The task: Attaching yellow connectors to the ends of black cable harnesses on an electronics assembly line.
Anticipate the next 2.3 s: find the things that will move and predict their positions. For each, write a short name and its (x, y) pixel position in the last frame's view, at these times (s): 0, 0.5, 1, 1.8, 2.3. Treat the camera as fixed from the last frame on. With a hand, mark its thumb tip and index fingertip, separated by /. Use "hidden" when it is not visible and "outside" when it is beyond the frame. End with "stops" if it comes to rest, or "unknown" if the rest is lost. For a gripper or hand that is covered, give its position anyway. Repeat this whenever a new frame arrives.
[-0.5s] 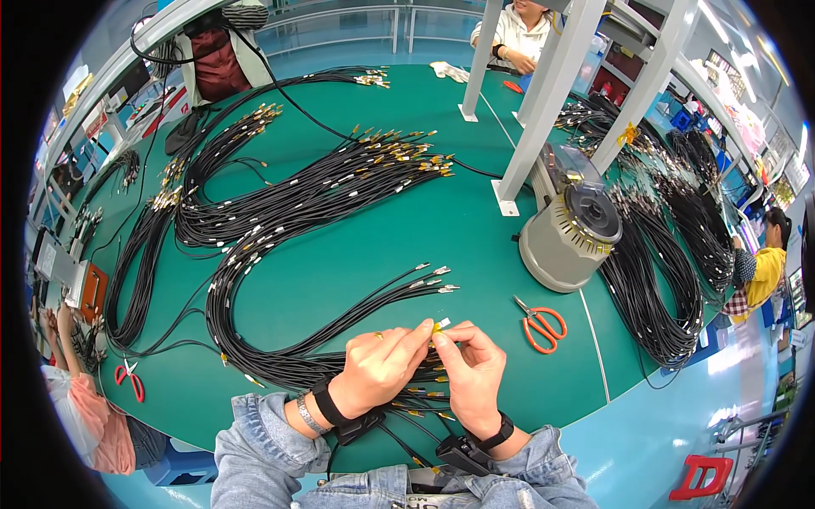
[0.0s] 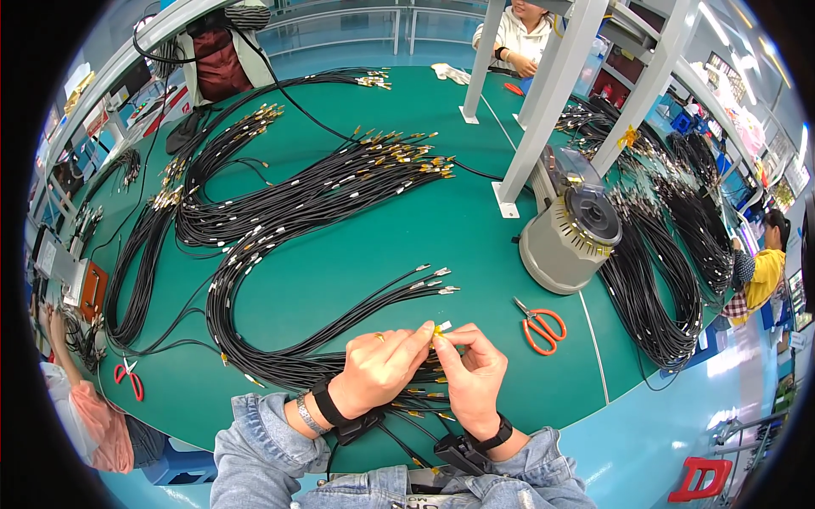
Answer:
left hand: (422, 342)/(430, 325) (422, 341)/(428, 326) (426, 340)/(423, 331) (420, 333)/(414, 335) (422, 335)/(415, 339)

